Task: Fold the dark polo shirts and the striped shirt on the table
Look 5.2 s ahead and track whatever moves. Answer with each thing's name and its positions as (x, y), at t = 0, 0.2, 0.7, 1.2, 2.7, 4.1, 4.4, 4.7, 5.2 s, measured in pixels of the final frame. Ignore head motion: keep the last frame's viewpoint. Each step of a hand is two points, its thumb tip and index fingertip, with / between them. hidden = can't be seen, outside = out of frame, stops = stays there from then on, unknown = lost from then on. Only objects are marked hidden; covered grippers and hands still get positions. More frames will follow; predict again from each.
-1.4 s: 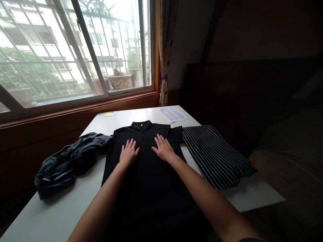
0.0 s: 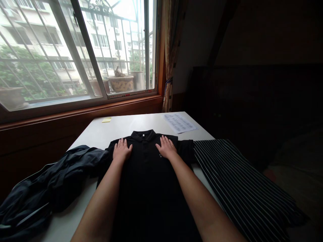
black polo shirt: (149, 195) (149, 195) (148, 195) (148, 197) (149, 199) (145, 199) (147, 197) (147, 193) (148, 187)
right hand: (157, 144)/(162, 138) (159, 144)/(161, 139) (185, 141)/(188, 139) (184, 136)/(180, 130) (178, 161)/(169, 154) (188, 167)/(185, 162) (187, 168)/(185, 166) (189, 166)/(187, 166) (193, 166)/(191, 166)

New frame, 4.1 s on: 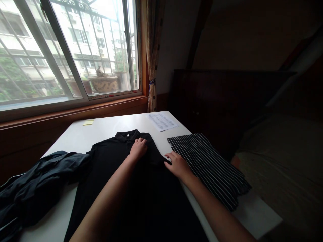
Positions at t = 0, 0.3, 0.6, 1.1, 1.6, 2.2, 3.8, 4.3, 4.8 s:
black polo shirt: (131, 196) (133, 194) (133, 189) (135, 183) (133, 185) (134, 186) (131, 201) (135, 202) (140, 204)
right hand: (167, 161)/(165, 156) (166, 161)/(165, 160) (168, 160)/(166, 160) (172, 159)/(169, 159) (170, 159)/(165, 155) (165, 169)/(159, 161) (166, 159)/(166, 155) (172, 159)/(171, 157) (174, 158)/(173, 155)

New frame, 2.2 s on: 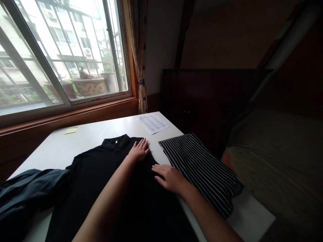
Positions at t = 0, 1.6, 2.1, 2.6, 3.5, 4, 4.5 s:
black polo shirt: (124, 200) (121, 220) (124, 221) (130, 223) (130, 215) stops
right hand: (156, 178)/(150, 170) (158, 166)/(158, 160) (164, 164)/(163, 162) (166, 165)/(164, 161) (132, 191)/(127, 188) (132, 191)/(127, 189) (100, 182)/(96, 179)

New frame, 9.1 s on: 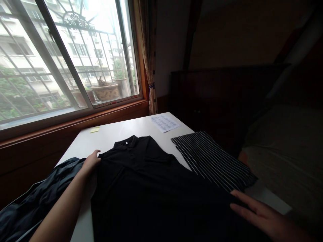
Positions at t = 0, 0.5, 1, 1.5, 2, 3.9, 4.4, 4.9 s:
black polo shirt: (156, 200) (171, 194) (169, 193) (165, 194) (162, 186) (165, 196) (163, 195) (162, 192)
left hand: (99, 160)/(100, 152) (97, 182)/(98, 172) unknown

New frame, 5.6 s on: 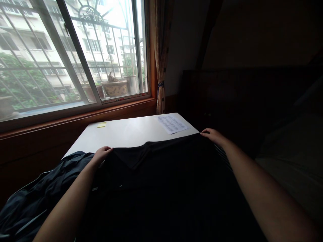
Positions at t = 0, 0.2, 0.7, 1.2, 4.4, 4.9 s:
black polo shirt: (161, 187) (159, 184) (155, 182) (157, 183) hidden hidden
left hand: (114, 149)/(112, 151) (111, 148)/(110, 150) (111, 148)/(112, 145) (131, 155)/(130, 148) unknown
right hand: (201, 134)/(201, 134) (194, 131)/(194, 129) (184, 132)/(184, 130) (152, 153)/(152, 146) unknown

